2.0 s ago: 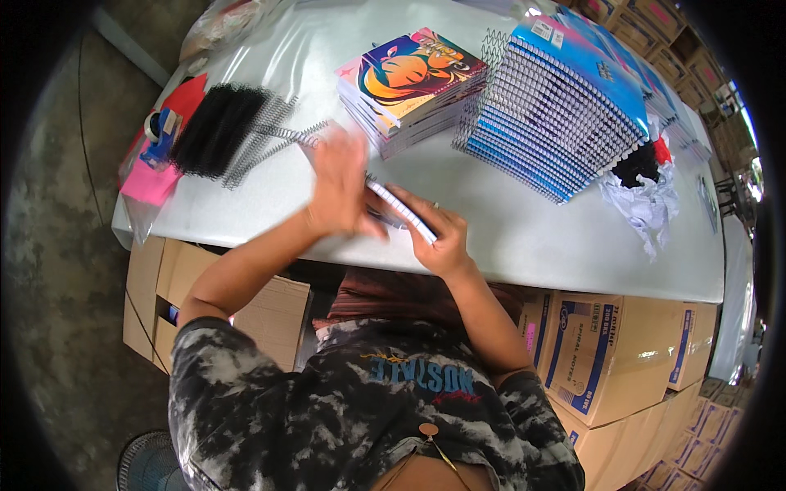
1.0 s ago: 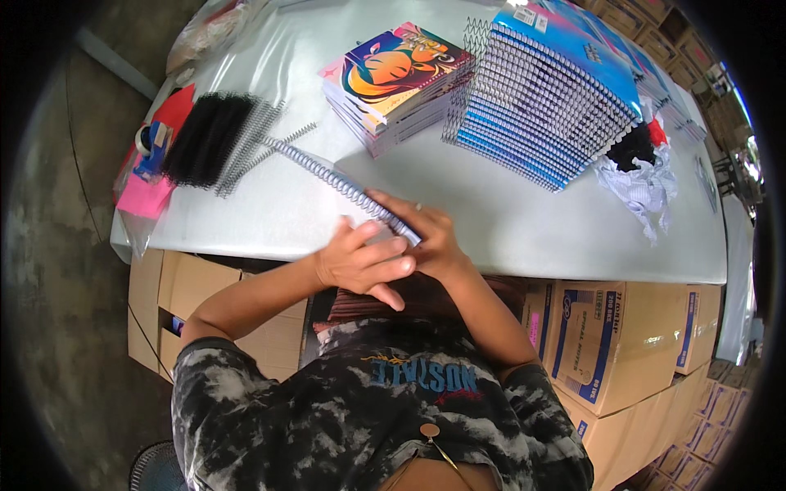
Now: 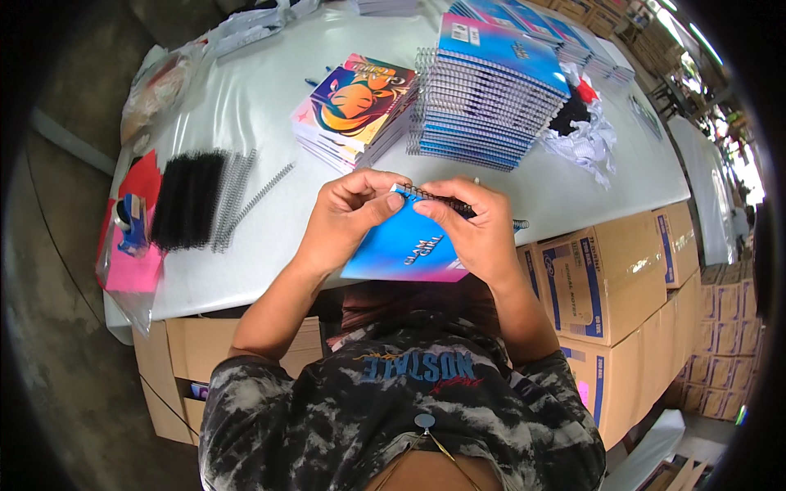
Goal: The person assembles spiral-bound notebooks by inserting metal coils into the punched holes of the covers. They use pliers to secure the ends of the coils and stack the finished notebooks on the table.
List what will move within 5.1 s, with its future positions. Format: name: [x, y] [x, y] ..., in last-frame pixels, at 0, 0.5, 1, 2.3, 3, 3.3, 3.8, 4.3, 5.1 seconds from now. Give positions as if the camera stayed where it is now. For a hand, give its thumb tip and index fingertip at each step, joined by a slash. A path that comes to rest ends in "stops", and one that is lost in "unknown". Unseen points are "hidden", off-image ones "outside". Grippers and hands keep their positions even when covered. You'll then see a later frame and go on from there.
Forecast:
Glam Girl notebook: [411, 243] [489, 195] [497, 50] [497, 38] stops
Glam Girl notebook: [356, 97] [356, 97] [356, 97] [399, 207] [405, 203] [413, 199] [415, 193] [415, 193] [412, 205]
black spiral coil: [457, 206] [544, 181] [512, 26] hidden hidden hidden hidden hidden hidden
black spiral coil: hidden hidden hidden hidden [223, 197] [219, 196] [318, 221] [312, 222] [276, 232]
left hand: [396, 202]/[404, 187] [471, 182]/[471, 149] [434, 25]/[421, 21] [343, 217]/[329, 182] [229, 222]/[219, 222] [207, 201]/[202, 200] [337, 177]/[336, 191] [330, 162]/[330, 175] [332, 179]/[339, 193]
right hand: [418, 209]/[425, 193] [520, 172]/[539, 156] [566, 76]/[556, 67] [442, 211]/[435, 194] [439, 209]/[430, 196] [448, 206]/[440, 194] [453, 200]/[448, 185] [452, 202]/[445, 187] [448, 210]/[441, 196]

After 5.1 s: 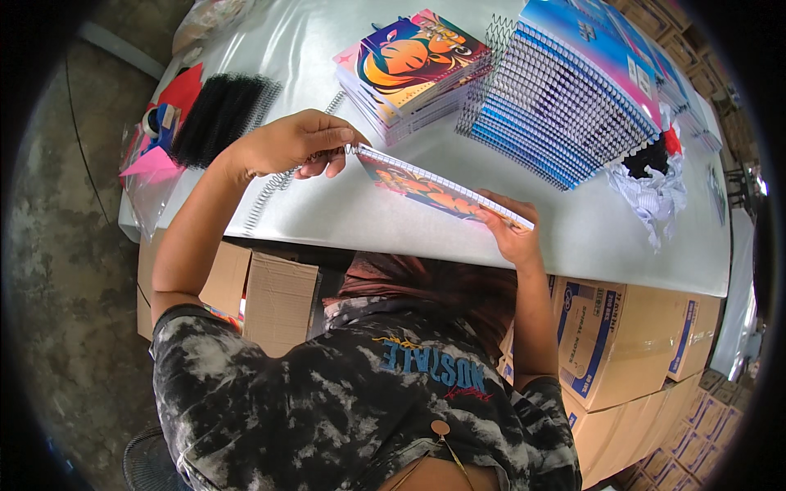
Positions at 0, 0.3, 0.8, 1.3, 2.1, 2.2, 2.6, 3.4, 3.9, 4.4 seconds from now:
Glam Girl notebook: [440, 191] [441, 191] [435, 199] [404, 212] [397, 214] [399, 208] [402, 199] [376, 173] [419, 159] [478, 224]
black spiral coil: [278, 182] [291, 179] [364, 150] [326, 152] [326, 163] [306, 132] [336, 146] [360, 152] [450, 161] [503, 192]
left hand: [353, 139]/[360, 155] [351, 155]/[361, 138] [362, 152]/[369, 124] [377, 217]/[331, 138] [386, 244]/[344, 144] [389, 244]/[355, 151] [394, 266]/[390, 200] [413, 277]/[416, 206] [452, 292]/[440, 201] [470, 179]/[476, 170]
right hand: [478, 211]/[476, 193] [476, 212]/[472, 193] [472, 216]/[467, 194] [447, 237]/[444, 211] [432, 243]/[432, 217] [431, 239]/[432, 211] [426, 228]/[423, 201] [406, 218]/[404, 186] [415, 271]/[440, 190] [485, 197]/[501, 184]

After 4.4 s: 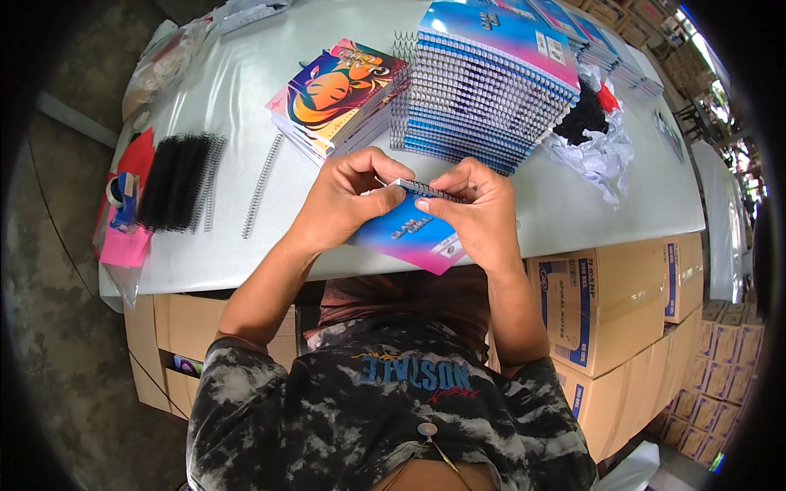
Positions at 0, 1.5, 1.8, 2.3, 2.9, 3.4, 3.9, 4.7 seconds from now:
Glam Girl notebook: [418, 230] [508, 32] stops
Glam Girl notebook: [335, 91] [319, 109] [354, 161] [385, 215] [402, 188] [399, 189] [397, 195] [394, 201]
black spiral coil: [436, 194] [501, 57] stops
black spiral coil: [262, 184] [262, 184] [262, 184] [262, 184] [294, 197] [277, 207] [296, 159] [311, 168]
left hand: [400, 190]/[404, 181] [317, 175]/[323, 142] [384, 243]/[378, 200] [313, 223]/[311, 200] [300, 202]/[301, 190] [307, 149]/[315, 175] [310, 171]/[317, 159] [312, 173]/[310, 149]
right hand: [420, 203]/[432, 188] [486, 198]/[506, 171] [397, 203]/[397, 181] [419, 224]/[413, 201] [440, 196]/[438, 177] [435, 201]/[432, 183] [434, 205]/[428, 188] [427, 212]/[419, 195]

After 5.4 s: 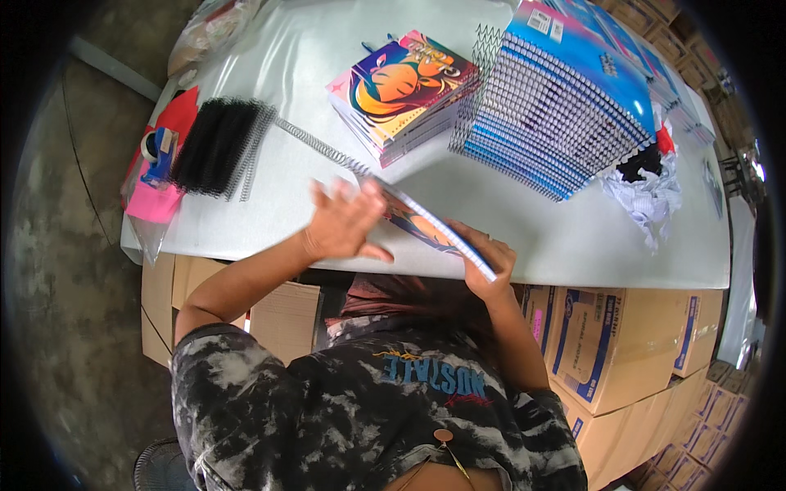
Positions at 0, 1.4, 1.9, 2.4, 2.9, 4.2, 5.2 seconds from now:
Glam Girl notebook: [427, 225] [411, 231] [397, 240] [392, 219] [398, 196] [639, 34] [588, 45]
black spiral coil: [325, 149] [328, 161] [324, 192] [352, 184] [400, 186] outside hidden
left hand: [379, 240]/[348, 165] [399, 274]/[374, 197] [414, 279]/[382, 199] [430, 275]/[428, 244] [438, 306]/[430, 237] outside [378, 133]/[377, 101]
right hand: [459, 245]/[451, 224] [434, 252]/[429, 228] [422, 250]/[417, 228] [415, 242]/[414, 214] [416, 242]/[425, 204] [738, 190]/[728, 150] [608, 193]/[629, 187]

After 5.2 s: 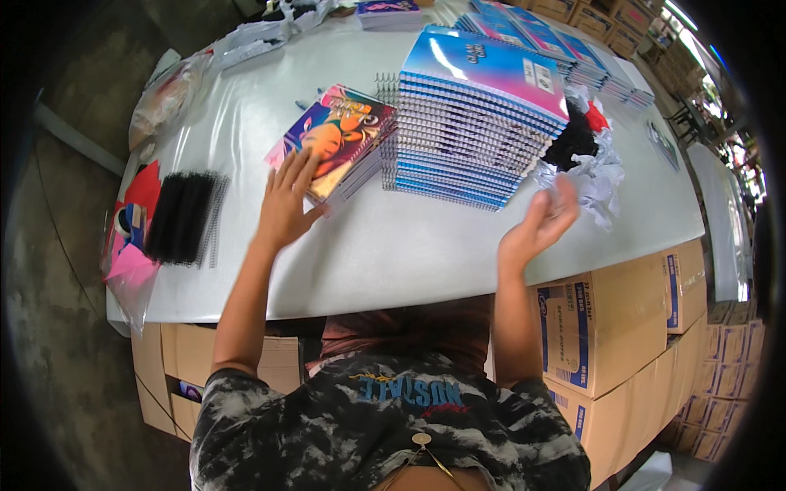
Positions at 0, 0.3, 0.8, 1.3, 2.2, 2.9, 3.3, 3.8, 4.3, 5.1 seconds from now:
Glam Girl notebook: [332, 137] [358, 212] [381, 236] [383, 230] [389, 223] [383, 226] [383, 226] [382, 224] [383, 236] [370, 252]
black spiral coil: hidden hidden hidden [174, 182] [272, 257] [268, 258] [268, 260] [267, 261] [293, 209] [294, 218]
left hand: [319, 186]/[314, 158] [370, 288]/[367, 248] [274, 240]/[270, 226] [166, 232]/[171, 223] [304, 193]/[309, 218] [295, 185]/[291, 222] [298, 183]/[292, 218] [293, 179]/[289, 209] [303, 220]/[303, 196] [299, 220]/[301, 196]
right hand: [534, 192]/[556, 180] [380, 268]/[384, 230] [411, 249]/[407, 237] [418, 238]/[412, 220] [424, 233]/[419, 216] [418, 235]/[412, 219] [418, 236]/[412, 218] [419, 239]/[410, 221] [414, 245]/[408, 230] [406, 261]/[392, 245]

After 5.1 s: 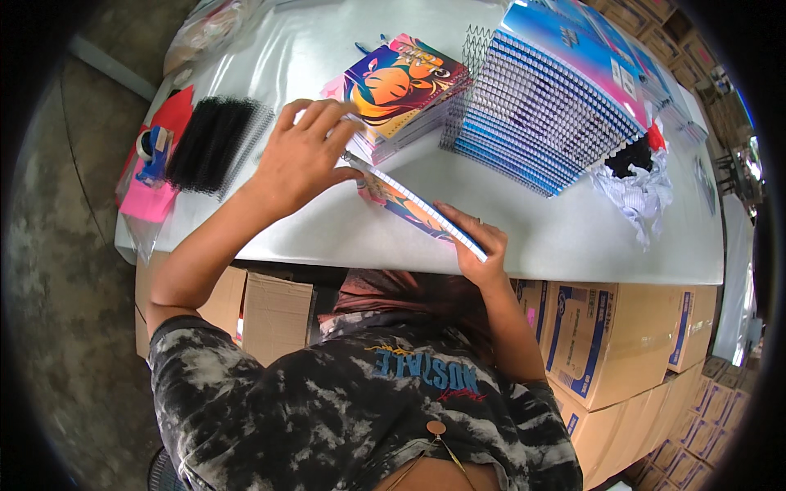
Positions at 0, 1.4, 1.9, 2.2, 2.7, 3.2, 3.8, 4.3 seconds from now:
Glam Girl notebook: [415, 209] [413, 206] [387, 230] [383, 231] [401, 218] [399, 213] [396, 215] [393, 219]
black spiral coil: [344, 156] [293, 137] [289, 164] [302, 178] [321, 150] [319, 145] [329, 159] [358, 188]
left hand: [349, 159]/[356, 134] [351, 159]/[339, 115] [362, 255]/[321, 180] [377, 249]/[321, 169] [393, 210]/[369, 163] [386, 253]/[360, 167] [400, 263]/[371, 172] [413, 265]/[400, 189]
right hand: [454, 226]/[444, 206] [449, 225]/[441, 205] [421, 257]/[417, 233] [417, 249]/[412, 226] [428, 229]/[422, 208] [426, 229]/[418, 210] [420, 233]/[408, 207] [411, 233]/[407, 205]

